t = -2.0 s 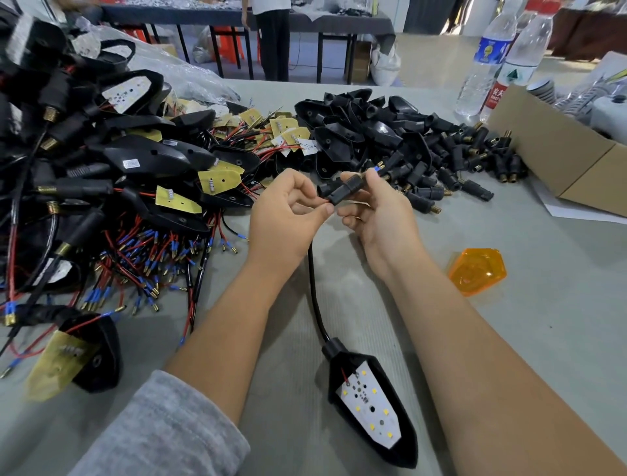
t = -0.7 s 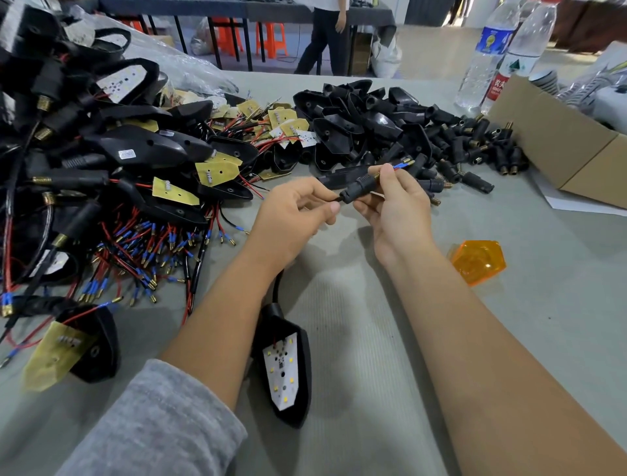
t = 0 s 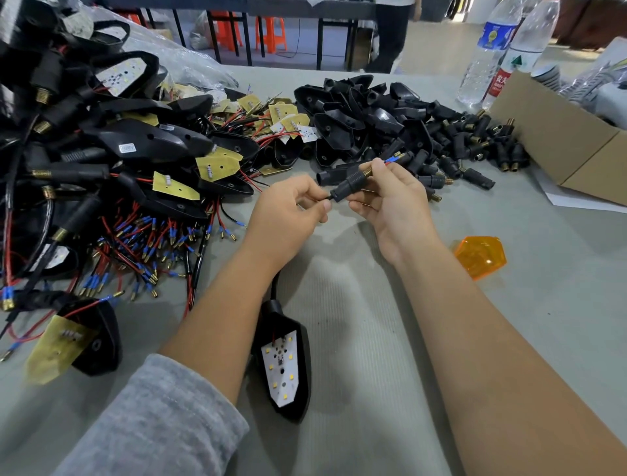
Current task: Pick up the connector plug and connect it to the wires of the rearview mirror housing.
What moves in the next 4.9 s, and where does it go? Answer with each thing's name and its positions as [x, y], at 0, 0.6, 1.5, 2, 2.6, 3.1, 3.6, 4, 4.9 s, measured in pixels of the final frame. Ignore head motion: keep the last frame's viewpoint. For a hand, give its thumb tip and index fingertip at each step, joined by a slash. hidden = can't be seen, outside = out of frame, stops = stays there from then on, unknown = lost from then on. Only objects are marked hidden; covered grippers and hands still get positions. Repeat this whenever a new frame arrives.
black cylindrical connector plug: [349, 185] [352, 179] [341, 184] [332, 195] [331, 201] [325, 199] [322, 185] [326, 191] hidden
black housing with LED board and wires: [282, 365] [280, 365] [273, 345] [268, 332] [280, 294] [287, 273] [286, 237] [282, 236] [297, 193]
left hand: [327, 201]/[328, 203] [322, 193]/[329, 195] [325, 190]/[334, 188] [313, 199]/[318, 215] [325, 195]/[323, 214] [317, 192]/[323, 214] [309, 185]/[311, 201] [315, 182]/[320, 211] [299, 173]/[301, 161]
right hand: [372, 162]/[359, 170] [383, 159]/[371, 162] [365, 160]/[354, 162] [383, 158]/[375, 164] [408, 158]/[389, 162] [370, 168]/[362, 169] [379, 171]/[365, 180] [329, 201]/[324, 159] [311, 186]/[311, 167]

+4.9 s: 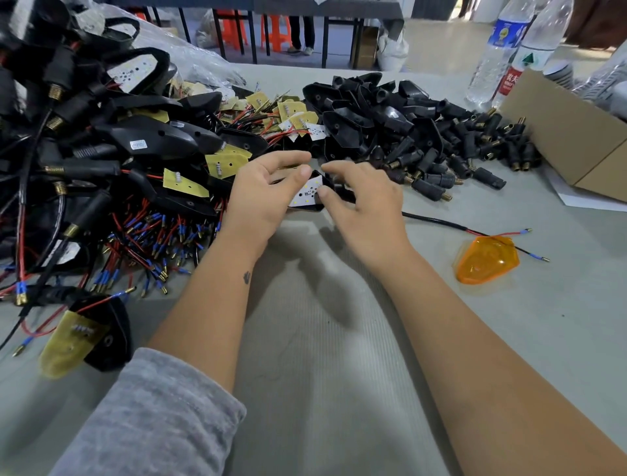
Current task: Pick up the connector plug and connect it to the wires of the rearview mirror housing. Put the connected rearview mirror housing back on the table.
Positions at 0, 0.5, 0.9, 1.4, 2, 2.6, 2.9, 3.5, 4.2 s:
black cylindrical connector plug: hidden hidden hidden hidden [333, 204] [314, 189] [311, 173] [221, 104] hidden
black housing with LED board and wires: [306, 190] [311, 195] [308, 196] [303, 187] [279, 183] [250, 162] [261, 119] [149, 5] outside
left hand: [309, 170]/[311, 158] [319, 182]/[322, 161] [323, 184]/[311, 158] [323, 177]/[311, 165] [299, 170]/[273, 154] [258, 145]/[252, 144] [291, 155]/[297, 146] [210, 70]/[226, 74] [49, 38]/[12, 27]
right hand: [321, 184]/[320, 165] [331, 183]/[323, 186] [327, 185]/[323, 192] [334, 187]/[324, 189] [340, 208]/[322, 184] [330, 196]/[317, 189] [318, 188]/[311, 161] [256, 192]/[256, 175] [71, 196]/[56, 179]

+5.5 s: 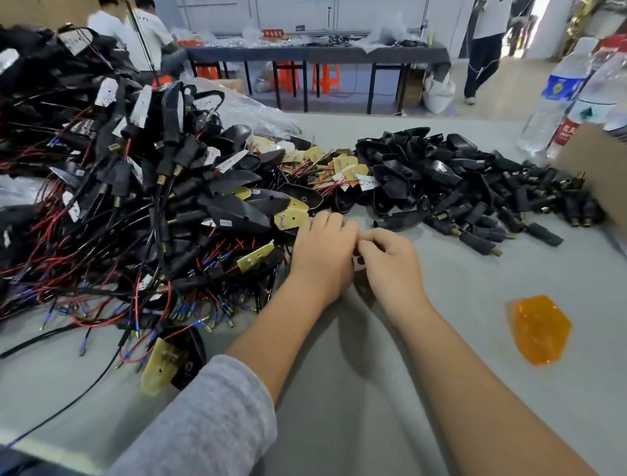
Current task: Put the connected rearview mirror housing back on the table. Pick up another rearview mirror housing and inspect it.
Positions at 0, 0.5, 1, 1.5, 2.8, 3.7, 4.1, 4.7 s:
left hand: [348, 241]/[348, 231] [309, 181]/[283, 177] [281, 166]/[284, 156] [273, 163]/[272, 147] [337, 208]/[334, 203] [331, 203]/[336, 201] [311, 198]/[330, 205] [329, 192]/[342, 218]
right hand: [363, 248]/[348, 248] [329, 228]/[317, 221] [289, 222]/[273, 191] [293, 222]/[265, 181] [353, 239]/[346, 240] [389, 240]/[374, 242] [329, 229]/[316, 222] [367, 208]/[372, 200]

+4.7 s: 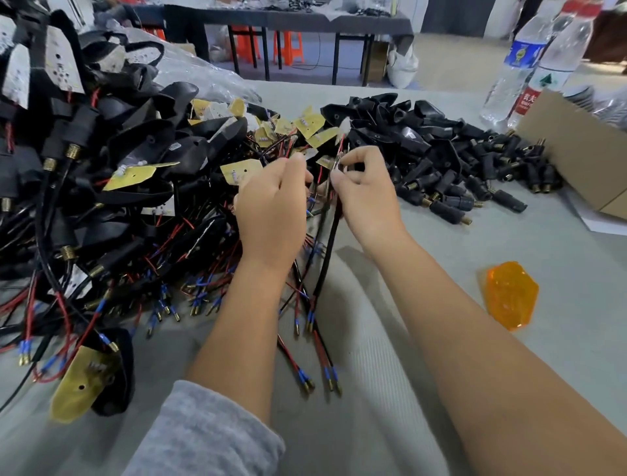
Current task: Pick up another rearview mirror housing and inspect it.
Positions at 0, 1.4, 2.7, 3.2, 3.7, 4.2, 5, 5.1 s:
LED board with red and black wires: [336, 211] [399, 251] [472, 204] [436, 185] [407, 179] [433, 190] [435, 194] [440, 192]
left hand: [292, 155]/[308, 187] [295, 194]/[296, 168] [366, 217]/[361, 234] [365, 214]/[380, 202] [361, 221]/[380, 216] [355, 215]/[359, 222] [370, 207]/[363, 194] [367, 206]/[363, 202]
right hand: [336, 176]/[341, 166] [384, 215]/[368, 209] [502, 191]/[489, 191] [414, 180]/[397, 186] [386, 189]/[377, 196] [407, 190]/[398, 208] [417, 189]/[393, 196] [417, 188]/[390, 198]

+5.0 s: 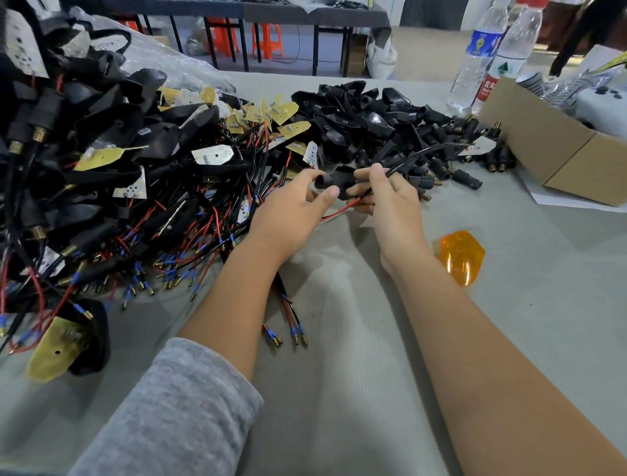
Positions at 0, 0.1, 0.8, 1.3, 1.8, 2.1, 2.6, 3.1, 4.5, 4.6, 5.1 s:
LED board with red and black wires: [392, 171] [395, 169] [386, 176] [404, 169] [421, 174] [417, 178] [411, 183] [393, 179] [345, 167] [344, 167] [331, 162]
black plastic housing shell: [341, 182] [339, 180] [341, 168] [330, 172] [337, 175] [334, 176] [338, 162] [355, 161] [341, 176] [341, 176] [340, 171]
left hand: [333, 185]/[329, 175] [331, 184]/[329, 182] [321, 170]/[319, 176] [307, 174]/[317, 178] [306, 180]/[313, 166] [311, 190]/[311, 168] [312, 182]/[308, 164] [325, 175]/[315, 156] [299, 160]/[314, 148] [305, 163]/[319, 155] [289, 153]/[306, 147]
right hand: [376, 167]/[354, 175] [375, 166]/[352, 176] [340, 179]/[332, 187] [359, 171]/[351, 176] [387, 167]/[377, 166] [384, 169]/[373, 169] [377, 175]/[367, 173] [355, 169]/[349, 169] [364, 167]/[360, 176] [363, 166]/[358, 176] [380, 163]/[367, 159]

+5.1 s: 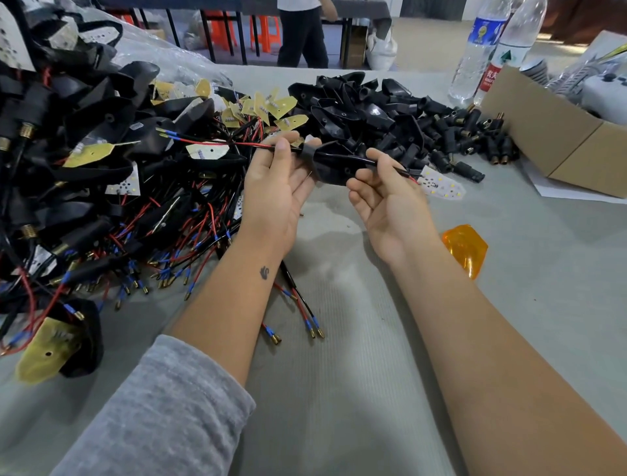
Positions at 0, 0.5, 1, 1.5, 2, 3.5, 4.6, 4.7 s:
LED board with red and black wires: [328, 155] [284, 153] [252, 151] [260, 153] [268, 149] [256, 152] [359, 188] [364, 188]
black plastic housing shell: [336, 164] [316, 163] [295, 154] [308, 159] [329, 177] [326, 203] [340, 267] [341, 268]
left hand: [285, 146]/[303, 140] [269, 150]/[288, 146] [238, 150]/[256, 143] [254, 149]/[269, 144] [295, 154]/[307, 150] [295, 157]/[308, 158] [366, 215]/[355, 233] [368, 213]/[360, 234]
right hand: [379, 156]/[365, 152] [326, 181]/[335, 154] [359, 190]/[363, 178] [373, 177]/[377, 177] [344, 169]/[338, 186] [332, 206]/[332, 185] [355, 168]/[346, 176] [362, 164]/[351, 172]

